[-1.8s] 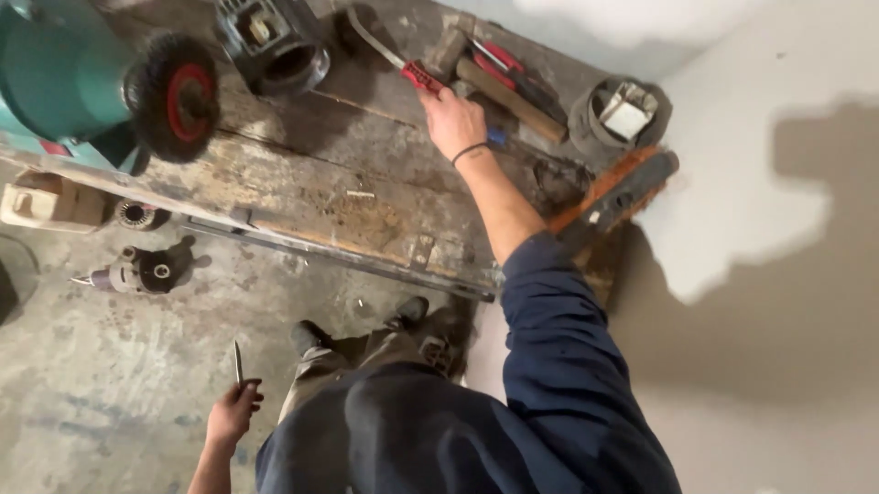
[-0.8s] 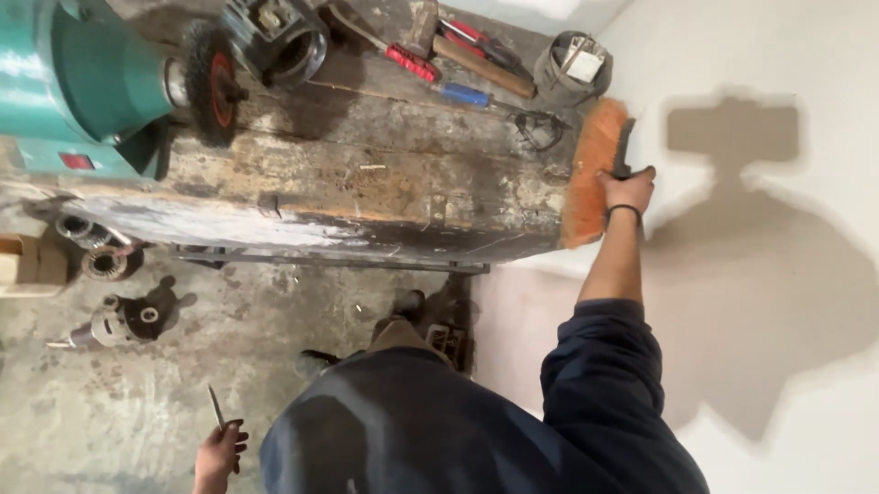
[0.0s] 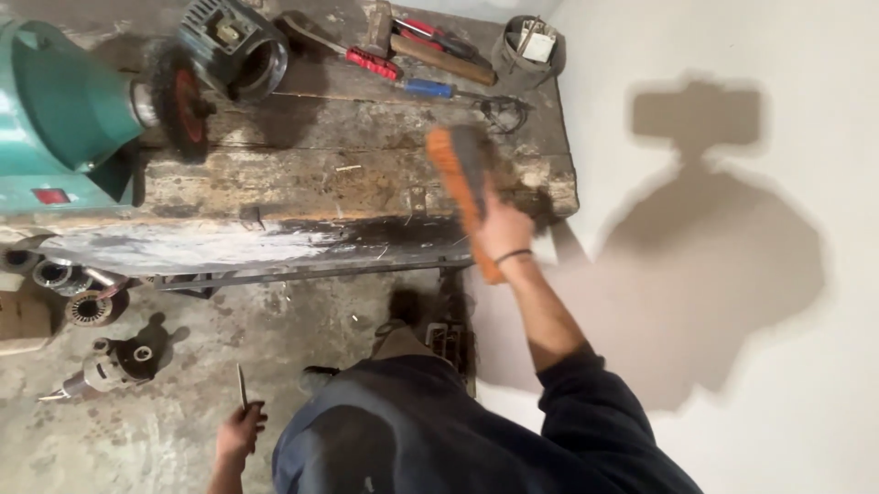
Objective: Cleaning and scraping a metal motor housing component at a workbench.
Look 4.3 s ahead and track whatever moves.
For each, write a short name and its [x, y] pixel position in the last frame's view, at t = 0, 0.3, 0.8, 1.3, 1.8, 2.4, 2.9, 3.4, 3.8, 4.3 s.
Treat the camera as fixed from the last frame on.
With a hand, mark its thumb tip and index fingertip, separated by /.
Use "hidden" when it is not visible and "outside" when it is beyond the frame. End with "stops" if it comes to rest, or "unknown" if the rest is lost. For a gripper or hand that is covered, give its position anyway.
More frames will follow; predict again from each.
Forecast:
orange-bristled broom head: [467, 199] [476, 185] [475, 175] [373, 212] [289, 252] [259, 252] [238, 261] [262, 278] [389, 199] [466, 220]
dark-handled knife: [243, 397] [229, 430] [241, 441] [251, 442] [266, 445] [259, 447] [257, 446] [241, 447] [241, 438] [251, 420]
left hand: [259, 402]/[266, 399] [244, 432]/[253, 427] [258, 444]/[266, 438] [266, 446]/[274, 441] [278, 444]/[285, 440] [271, 449]/[279, 444] [267, 447]/[274, 442] [254, 450]/[262, 445] [255, 445]/[263, 440] [260, 424]/[268, 420]
right hand: [476, 217]/[496, 174] [480, 204]/[497, 154] [479, 188]/[493, 140] [415, 225]/[403, 175] [346, 262]/[333, 205] [322, 243]/[312, 188] [308, 254]/[289, 199] [311, 283]/[302, 230] [398, 214]/[404, 178] [460, 232]/[482, 194]

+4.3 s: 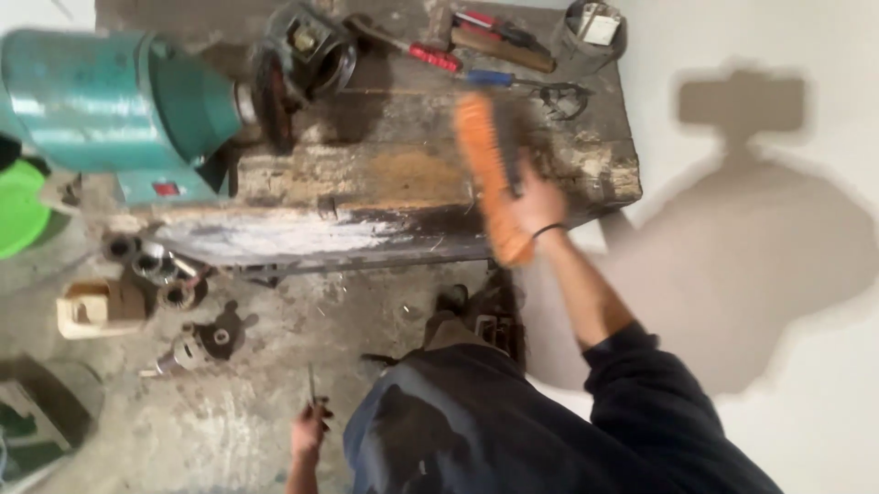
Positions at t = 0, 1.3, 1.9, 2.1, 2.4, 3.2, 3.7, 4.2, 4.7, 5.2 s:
orange-bristled broom head: [494, 176] [389, 286] [654, 133] [643, 133] [622, 97] [508, 92] stops
dark-handled knife: [313, 395] [341, 339] [334, 384] [326, 366] [352, 324] [387, 86] [374, 30] [373, 28] [363, 73] [433, 45]
finned metal motor housing: [309, 51] [309, 51] [309, 51] [309, 51] [309, 51] [309, 51] [210, 66] [278, 125] [322, 184] [337, 206]
left hand: [322, 398]/[329, 395] [345, 343]/[346, 342] [342, 390]/[345, 386] [336, 369]/[339, 366] [360, 334]/[365, 327] [366, 85]/[320, 53] [243, 58]/outside [286, 106]/[302, 54] [353, 160]/[367, 130] [376, 191]/[322, 150]
right hand: [490, 193]/[509, 151] [422, 289]/[407, 237] [660, 154]/[678, 129] [652, 153]/[672, 128] [605, 150]/[625, 117] [388, 106]/[384, 107] [373, 45]/[368, 47] [373, 42]/[367, 46] [384, 83]/[372, 76] [444, 39]/[433, 40]

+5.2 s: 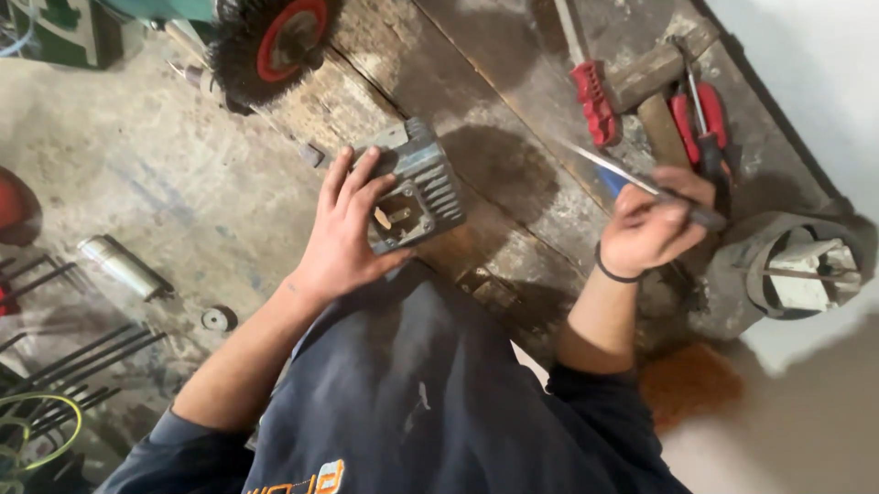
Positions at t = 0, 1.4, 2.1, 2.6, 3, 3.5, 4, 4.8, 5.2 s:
dark-handled knife: [648, 188] [469, 229] [477, 232] [462, 242] [479, 236] [462, 242] [457, 246] [477, 242] [477, 233]
left hand: [406, 253]/[388, 177] [367, 235]/[416, 173] [359, 234]/[411, 171] [359, 233]/[408, 167] [359, 236]/[405, 166] [355, 238]/[403, 168] [357, 232]/[403, 157] [354, 231]/[401, 155] [349, 230]/[400, 153]
right hand: [664, 203]/[659, 179] [468, 212]/[475, 227] [493, 218]/[492, 220] [465, 240]/[464, 240] [462, 236]/[464, 245] [440, 244]/[444, 257] [418, 243]/[446, 256] [439, 235]/[458, 244] [451, 218]/[467, 236]

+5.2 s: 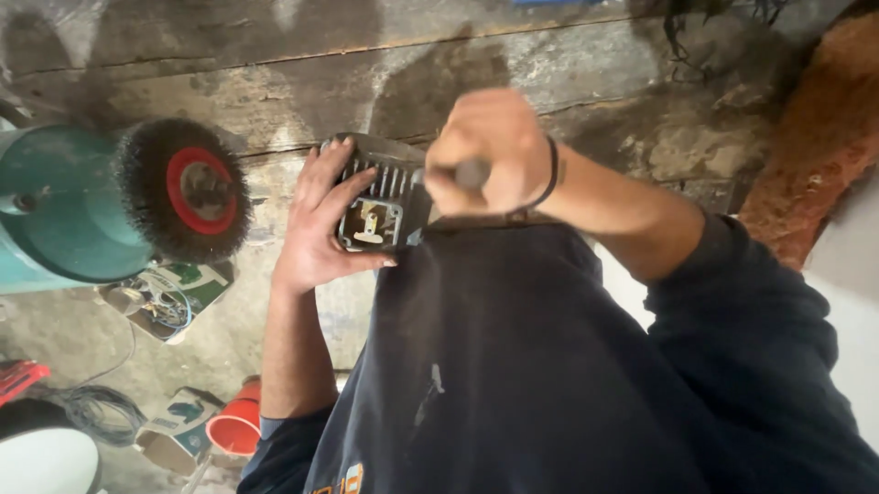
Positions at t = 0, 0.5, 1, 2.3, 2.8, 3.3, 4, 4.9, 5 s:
dark-handled knife: [456, 174] [412, 184] [398, 159] [499, 93] [553, 12] [532, 108] [512, 79] [504, 58] [509, 45]
finned metal motor housing: [375, 199] [369, 197] [368, 197] [387, 160] [416, 147] [416, 156] [418, 160] [424, 157] [423, 155]
left hand: [395, 265]/[370, 173] [393, 260]/[372, 170] [395, 258]/[368, 169] [437, 228]/[404, 167] [464, 211]/[420, 152] [463, 221]/[417, 162] [461, 222]/[415, 156] stops
right hand: [421, 184]/[445, 186] [383, 187]/[414, 182] [375, 171]/[397, 167] [615, 53]/[524, 108] outside/[536, 54] [596, 80]/[521, 132] [600, 10]/[530, 85] outside/[541, 49] outside/[556, 39]

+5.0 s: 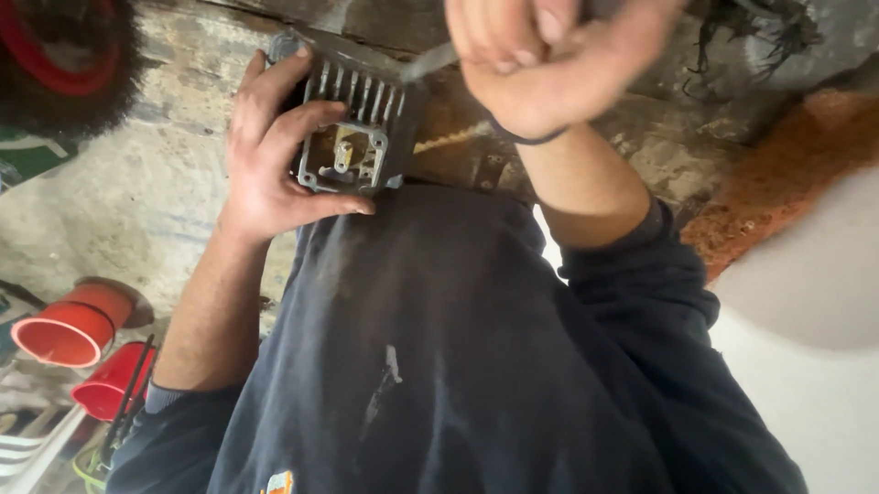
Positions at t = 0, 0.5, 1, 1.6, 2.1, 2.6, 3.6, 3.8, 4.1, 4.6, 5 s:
dark-handled knife: [494, 38] [485, 108] [497, 108] [470, 98] [431, 96] [427, 114] [391, 72] [372, 61] [352, 76] [372, 68] [384, 83]
finned metal motor housing: [345, 117] [338, 120] [341, 120] [338, 112] [331, 116] [332, 116] [323, 113] [323, 114] [322, 110] stops
left hand: [375, 213]/[332, 108] [368, 215]/[326, 108] [369, 213]/[326, 106] [369, 203]/[327, 99] stops
right hand: [667, 0]/[553, 56] [587, 58]/[475, 110] [585, 103]/[489, 138] [557, 64]/[454, 116] [489, 80]/[415, 110] [516, 117]/[453, 140] [534, 53]/[439, 79] [497, 37]/[416, 67] [434, 30]/[382, 49] [486, 85]/[415, 67] [520, 152]/[436, 108]

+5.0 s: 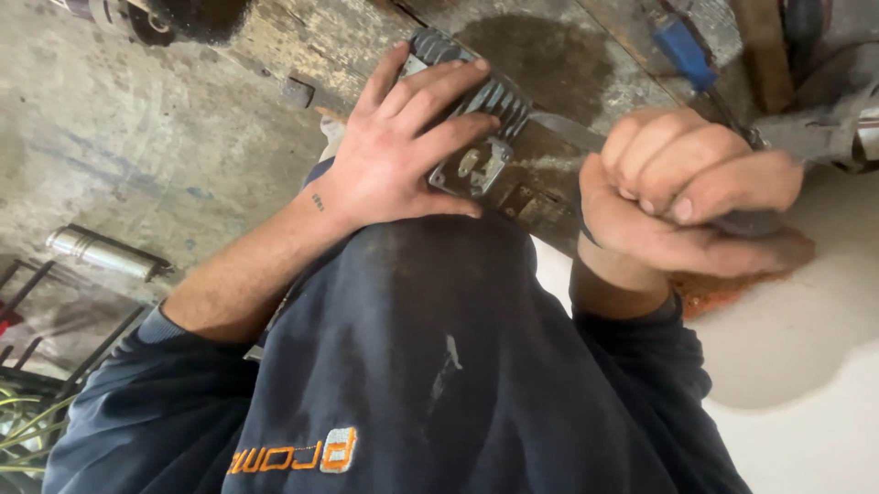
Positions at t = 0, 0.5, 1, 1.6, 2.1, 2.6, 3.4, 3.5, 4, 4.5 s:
dark-handled knife: [632, 162] [593, 176] [601, 159] [598, 141] [618, 143] [662, 162] [697, 146] [663, 177] [688, 180] [690, 166]
finned metal motor housing: [464, 117] [462, 116] [462, 113] [457, 109] [462, 111] [476, 123] [475, 127] [476, 124] [476, 133] [473, 133]
right hand: [784, 274]/[689, 206] [694, 238]/[609, 177] [771, 225]/[661, 175] [750, 199]/[638, 155] [784, 192]/[663, 159] [758, 227]/[670, 207] [839, 208]/[705, 189] [814, 216]/[686, 204] [828, 227]/[700, 208] [864, 199]/[723, 189]

